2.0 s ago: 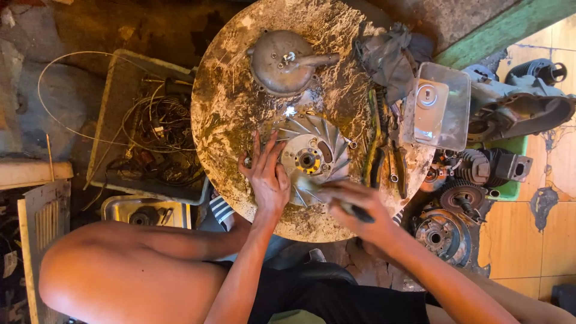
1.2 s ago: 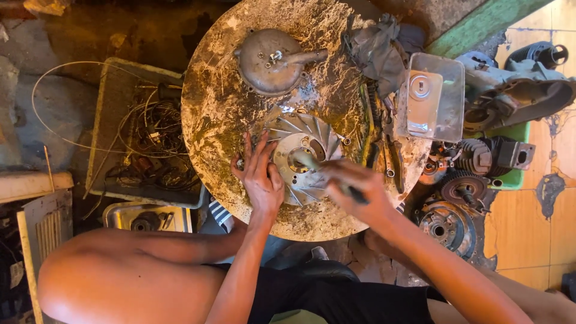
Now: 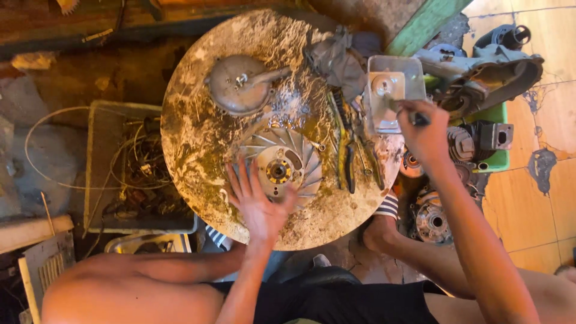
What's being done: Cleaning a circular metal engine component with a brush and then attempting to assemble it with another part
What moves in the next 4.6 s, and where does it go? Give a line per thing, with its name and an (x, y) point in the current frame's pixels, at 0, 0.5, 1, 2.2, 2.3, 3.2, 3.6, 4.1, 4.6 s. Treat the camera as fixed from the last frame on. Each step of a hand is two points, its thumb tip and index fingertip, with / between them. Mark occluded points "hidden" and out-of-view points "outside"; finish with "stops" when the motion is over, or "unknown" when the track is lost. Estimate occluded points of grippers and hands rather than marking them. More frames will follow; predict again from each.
black-handled cleaning brush: (407, 112) (407, 112) (383, 129) (312, 122) (311, 120) (327, 129) (317, 123) (316, 120) (420, 107)
round finned metal flywheel: (279, 170) (280, 169) (278, 159) stops
left hand: (293, 183)/(256, 158) (317, 200)/(272, 165) (321, 187)/(272, 155) (266, 152)/(264, 122) (262, 155)/(260, 124) (250, 163)/(275, 127) (250, 165)/(273, 128) (250, 161)/(270, 126) (251, 159)/(269, 127)
right hand: (398, 111)/(392, 108) (401, 106)/(397, 105) (369, 119)/(363, 128) (300, 120)/(292, 120) (298, 117)/(299, 135) (315, 117)/(306, 123) (294, 128)/(304, 130) (301, 125)/(294, 132) (411, 100)/(405, 96)

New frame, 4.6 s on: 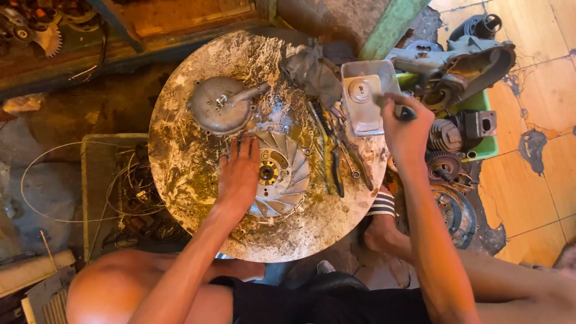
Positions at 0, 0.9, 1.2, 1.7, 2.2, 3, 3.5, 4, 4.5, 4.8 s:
black-handled cleaning brush: (396, 107) (319, 142) (310, 141) (311, 166) (309, 180) (298, 228) (320, 199) (337, 182) (380, 128) (378, 119)
left hand: (241, 175)/(255, 142) (288, 190)/(267, 140) (288, 192)/(266, 141) (278, 183)/(266, 139) (273, 182)/(265, 140) (264, 202)/(250, 156) (264, 208)/(249, 167) (280, 202)/(264, 159) (286, 205)/(277, 162) (283, 205)/(277, 162)
right hand: (386, 101)/(380, 98) (306, 137)/(298, 136) (296, 141)/(288, 140) (301, 167)/(292, 164) (298, 181)/(290, 178) (286, 225)/(284, 215) (310, 195)/(305, 189) (326, 171)/(319, 170) (370, 124)/(369, 123) (366, 117)/(364, 115)

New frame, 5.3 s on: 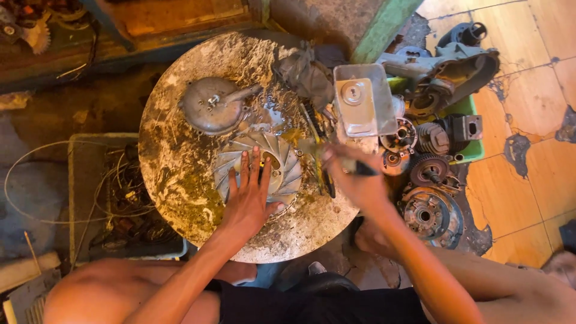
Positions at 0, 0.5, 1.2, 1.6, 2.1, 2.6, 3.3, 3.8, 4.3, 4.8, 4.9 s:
black-handled cleaning brush: (340, 159) (324, 171) (332, 169) (305, 203) (316, 185) (318, 149) (275, 144) (260, 139) (246, 139) (245, 143) (238, 143)
left hand: (280, 203)/(269, 160) (278, 202)/(271, 158) (277, 203)/(270, 159) (276, 203)/(270, 159) (270, 208)/(263, 167) (265, 214)/(254, 170) (263, 218)/(240, 176) (262, 227)/(237, 188) (257, 224)/(236, 182) (260, 210)/(231, 170) (261, 202)/(228, 167)
right hand: (318, 153)/(316, 148) (312, 167)/(306, 163) (315, 161)/(307, 159) (293, 198)/(285, 195) (299, 173)/(291, 176) (310, 141)/(304, 137) (261, 140)/(254, 140) (240, 137)/(233, 139) (234, 146)/(232, 145) (234, 153)/(231, 149) (223, 148)/(220, 145)

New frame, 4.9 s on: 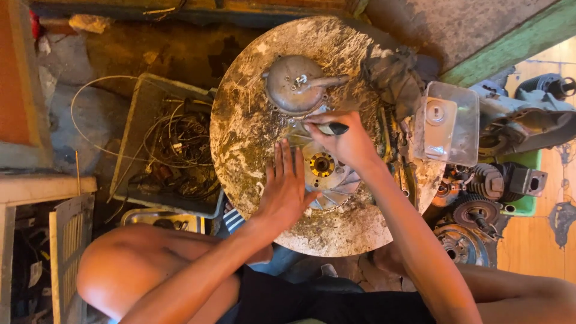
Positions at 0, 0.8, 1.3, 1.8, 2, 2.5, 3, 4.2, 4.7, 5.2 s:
black-handled cleaning brush: (321, 129) (317, 129) (304, 139) (313, 138) (318, 141) (302, 155) (288, 148) (305, 130) (307, 149) (292, 151)
left hand: (320, 193)/(297, 149) (315, 186)/(293, 149) (317, 188)/(280, 155) (315, 187)/(279, 155) (316, 187)/(278, 157) (313, 194)/(269, 175) (311, 194)/(270, 183) (302, 189)/(273, 187) (282, 193)/(261, 200) (271, 193)/(254, 194)
right hand: (305, 129)/(302, 125) (307, 135)/(302, 130) (290, 145)/(290, 144) (306, 147)/(305, 140) (305, 150)/(302, 146) (288, 160)/(283, 157) (284, 167)/(280, 160) (294, 147)/(295, 138) (299, 164)/(300, 161) (290, 161)/(293, 159)

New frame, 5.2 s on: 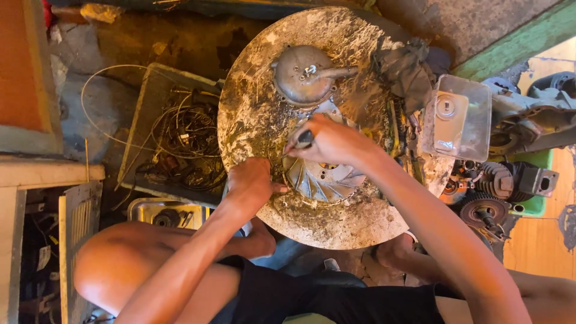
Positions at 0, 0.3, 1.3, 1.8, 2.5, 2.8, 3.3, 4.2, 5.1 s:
black-handled cleaning brush: (300, 142) (293, 151) (345, 142) (331, 158) (313, 173) (306, 172) (287, 171) (291, 168) (322, 183)
left hand: (277, 185)/(261, 186) (276, 190)/(260, 190) (285, 177)/(266, 180) (288, 193)/(265, 182) (280, 195)/(260, 191) (279, 192)/(263, 187) (275, 196)/(260, 190) (278, 199)/(259, 190) (282, 193)/(265, 190)
right hand: (297, 152)/(301, 151) (283, 166)/(288, 166) (328, 151)/(323, 146) (316, 167)/(308, 166) (308, 177)/(305, 180) (313, 182)/(302, 183) (311, 178)/(292, 179) (301, 184)/(296, 172) (321, 182)/(311, 187)

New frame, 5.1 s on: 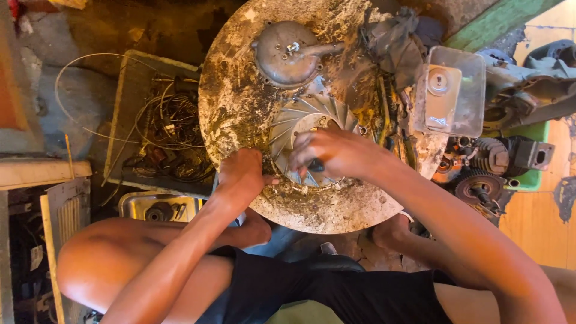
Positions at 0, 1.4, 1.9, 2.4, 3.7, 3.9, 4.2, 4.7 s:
black-handled cleaning brush: (310, 166) (296, 185) (298, 171) (320, 202) (320, 225) (319, 223) (319, 225) (323, 210)
left hand: (271, 178)/(254, 176) (269, 182)/(254, 176) (272, 184)/(251, 176) (269, 168)/(262, 173) (307, 144)/(311, 115) (305, 144)/(311, 115) (304, 143)/(312, 114) (312, 144)/(312, 113)
right hand: (309, 164)/(299, 171) (314, 181)/(301, 196) (320, 166)/(299, 171) (311, 191)/(307, 187) (313, 217)/(310, 202) (317, 219)/(314, 204) (316, 217)/(312, 203) (316, 212)/(310, 200)

